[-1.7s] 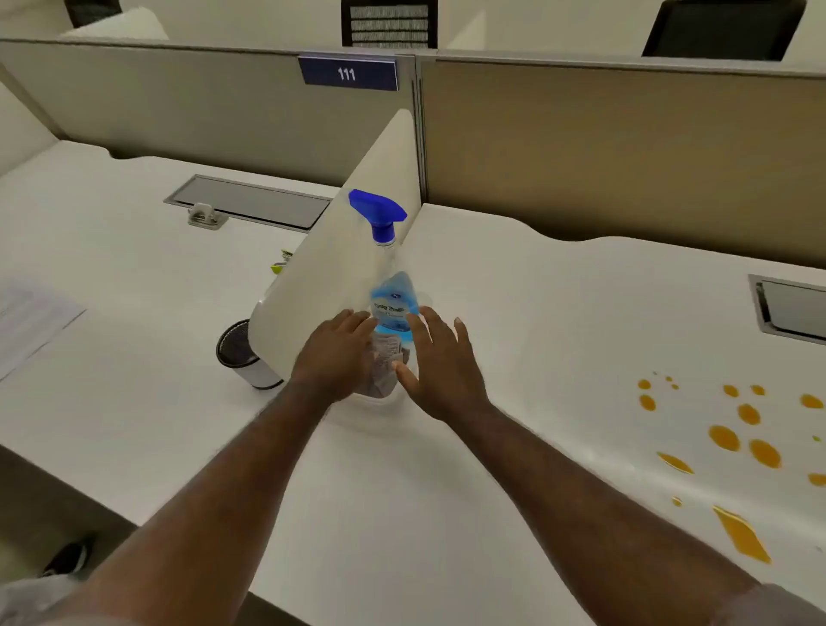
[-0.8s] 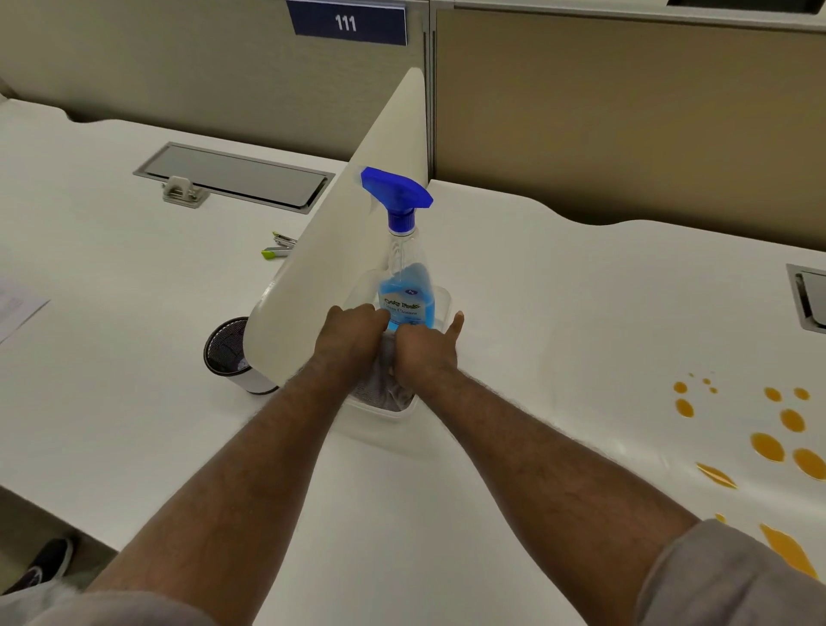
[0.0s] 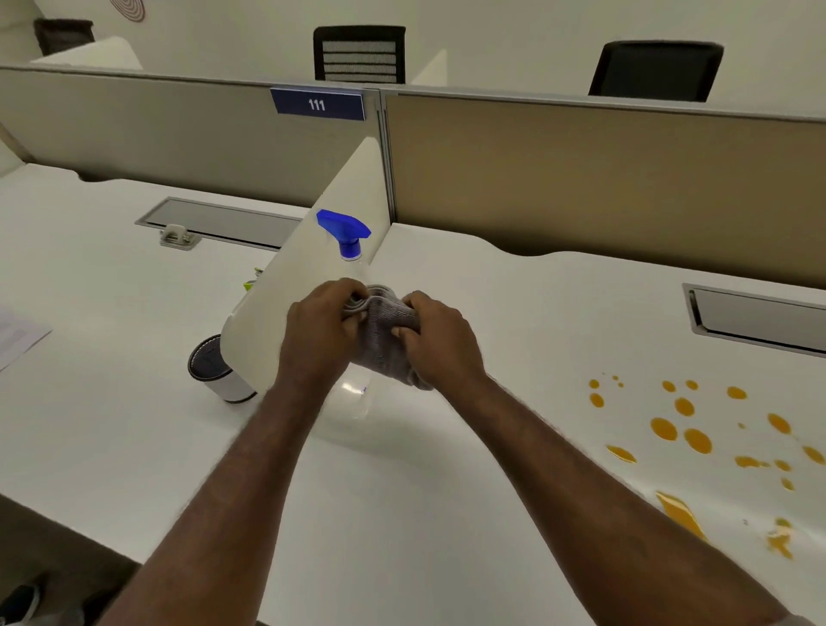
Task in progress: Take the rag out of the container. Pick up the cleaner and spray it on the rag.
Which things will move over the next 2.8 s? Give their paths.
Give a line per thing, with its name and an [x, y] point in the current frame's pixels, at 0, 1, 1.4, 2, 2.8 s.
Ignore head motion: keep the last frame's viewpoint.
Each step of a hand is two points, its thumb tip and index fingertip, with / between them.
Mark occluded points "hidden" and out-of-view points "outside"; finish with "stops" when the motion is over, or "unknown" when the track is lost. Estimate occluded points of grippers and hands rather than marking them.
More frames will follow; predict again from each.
gray rag: [383, 338] [463, 441] [454, 437] [464, 429] [593, 402]
blue cleaner spray bottle: [355, 270] [355, 270] [354, 286] [366, 230] outside
left hand: [360, 310]/[368, 298] [429, 431]/[431, 417] [427, 429]/[425, 413] [441, 414]/[437, 403] [532, 302]/[563, 300]
right hand: [405, 324]/[406, 317] [401, 334]/[408, 294] [336, 260]/[356, 240] [353, 184]/[366, 179] outside

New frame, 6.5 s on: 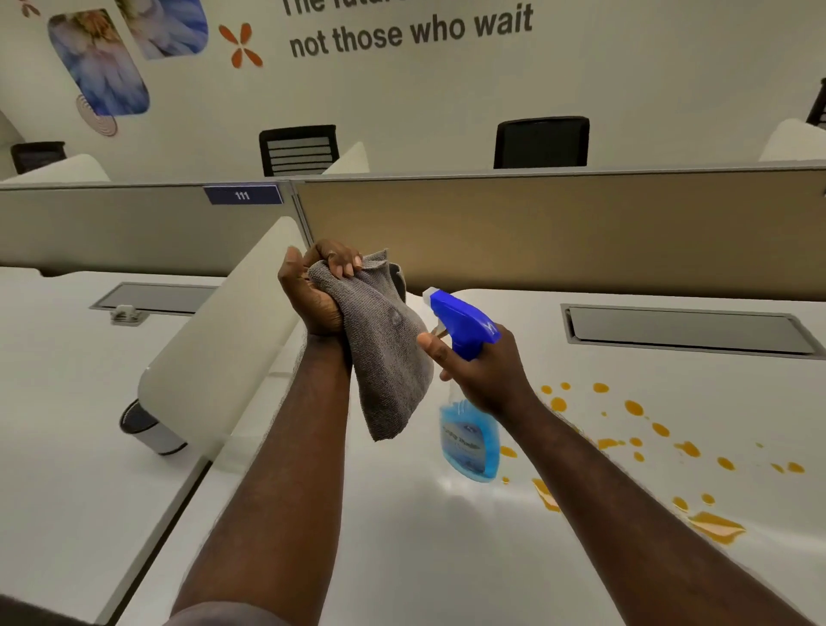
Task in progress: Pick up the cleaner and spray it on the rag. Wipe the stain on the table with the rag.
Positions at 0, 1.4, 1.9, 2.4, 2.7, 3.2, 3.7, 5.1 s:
gray rag: [383, 345] hidden hidden [438, 449] [579, 457] [563, 479] [554, 473] [523, 457]
blue cleaner spray bottle: [467, 398] hidden [324, 353] stops

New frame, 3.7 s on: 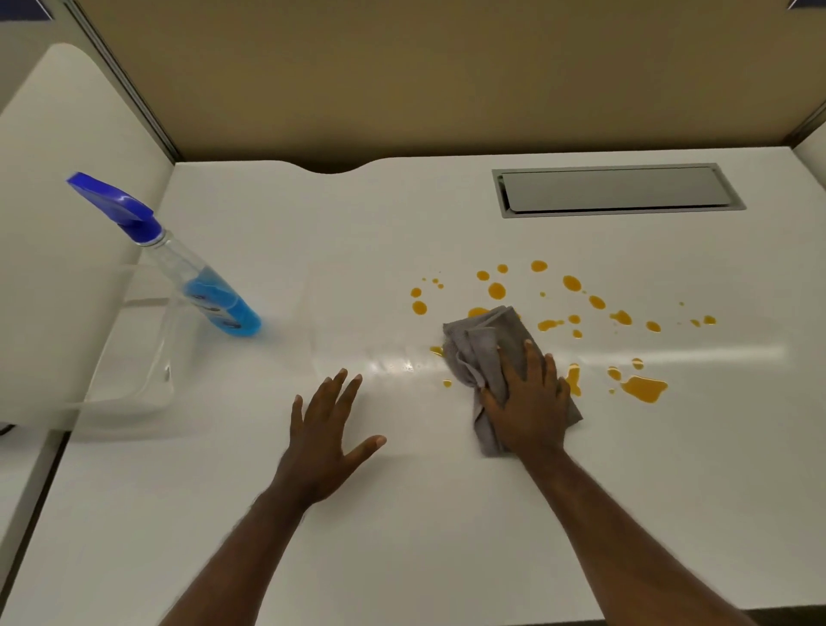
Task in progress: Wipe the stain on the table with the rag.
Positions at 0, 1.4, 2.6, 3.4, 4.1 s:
gray rag: [498, 368] [464, 355] [376, 288] [413, 345] [544, 363]
left hand: [379, 436]/[356, 376] [352, 435]/[323, 377] [351, 436]/[321, 377] [349, 437]/[327, 380] [424, 441]/[398, 377]
right hand: [477, 386]/[500, 347] [452, 371]/[463, 342] [347, 305]/[358, 275] [412, 371]/[412, 341] [525, 378]/[537, 349]

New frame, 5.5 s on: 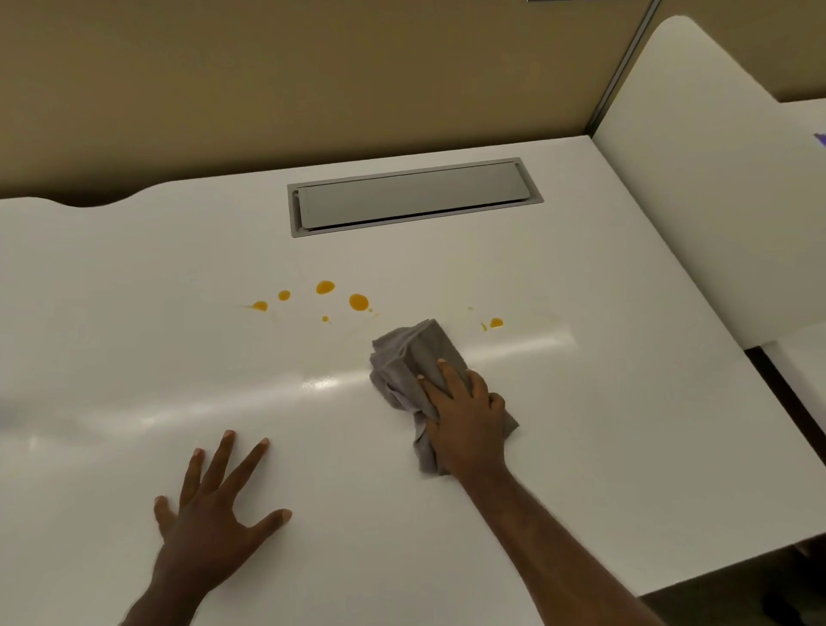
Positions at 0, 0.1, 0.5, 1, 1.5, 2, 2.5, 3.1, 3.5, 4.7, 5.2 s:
gray rag: [430, 385] [461, 387] [483, 314] [454, 303] [372, 301] [286, 297] [241, 297] [332, 315] [369, 369] [499, 357] [480, 279]
left hand: [289, 511]/[259, 440] [290, 512]/[259, 439] [291, 510]/[258, 437] [291, 510]/[256, 437] [245, 486]/[211, 420] [202, 478]/[166, 410] [188, 482]/[150, 416] [188, 483]/[152, 415] [192, 485]/[164, 416] [338, 475]/[312, 404] [337, 476]/[312, 405]
right hand: [429, 418]/[426, 381] [463, 414]/[465, 376] [463, 334]/[468, 303] [441, 318]/[446, 289] [357, 329]/[359, 300] [273, 316]/[276, 288] [224, 320]/[226, 297] [310, 339]/[322, 307] [366, 391]/[365, 357] [504, 378]/[503, 347] [465, 296]/[475, 270]

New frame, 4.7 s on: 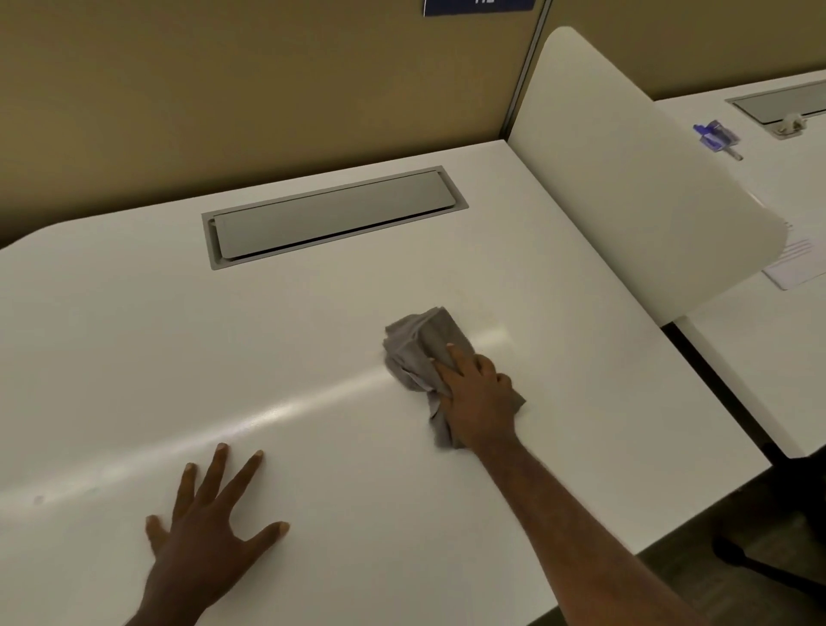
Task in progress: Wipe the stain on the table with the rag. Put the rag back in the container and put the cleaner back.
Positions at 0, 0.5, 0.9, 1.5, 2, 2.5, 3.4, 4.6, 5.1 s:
gray rag: [441, 368] [415, 292] [311, 387] [144, 458] outside outside outside outside outside
left hand: [287, 521]/[250, 449] [285, 523]/[250, 451] [279, 522]/[241, 454] [82, 493]/[92, 453] outside outside outside outside outside
right hand: [449, 388]/[445, 356] [403, 310]/[409, 283] [316, 410]/[299, 379] [181, 434]/[119, 460] [8, 524]/[13, 467] outside outside outside outside

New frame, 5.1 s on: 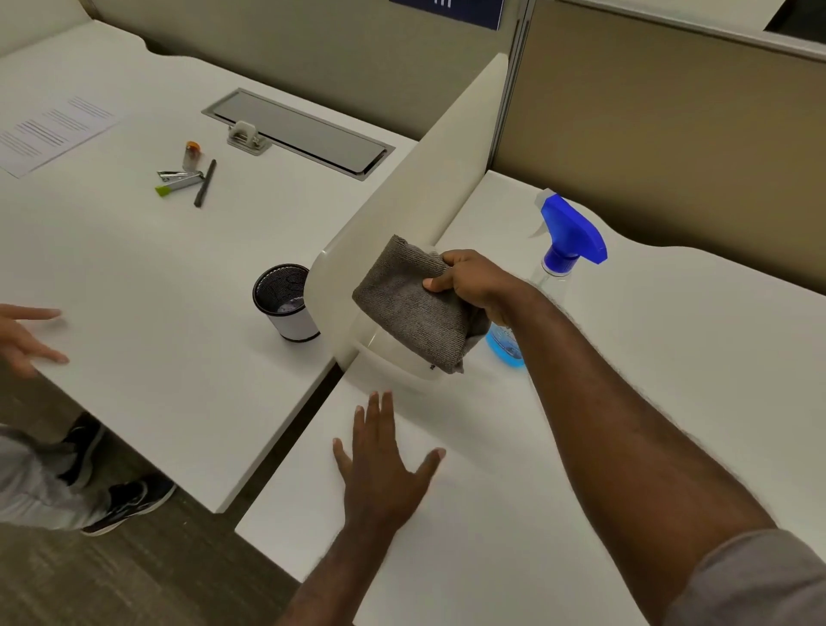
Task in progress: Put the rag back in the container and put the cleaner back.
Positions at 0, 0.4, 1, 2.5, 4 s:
gray rag: [417, 306] [413, 315] [410, 319] [409, 330] [409, 330]
blue cleaner spray bottle: [542, 287] [542, 287] [542, 287] [539, 291] [452, 248]
left hand: [443, 447]/[383, 390] [404, 389]/[384, 325] [428, 389]/[402, 330] [454, 476]/[423, 409] [455, 478]/[424, 410]
right hand: [425, 283]/[420, 277] [419, 293]/[413, 287] [417, 301]/[416, 300] [509, 308]/[550, 287] [434, 259]/[459, 244]

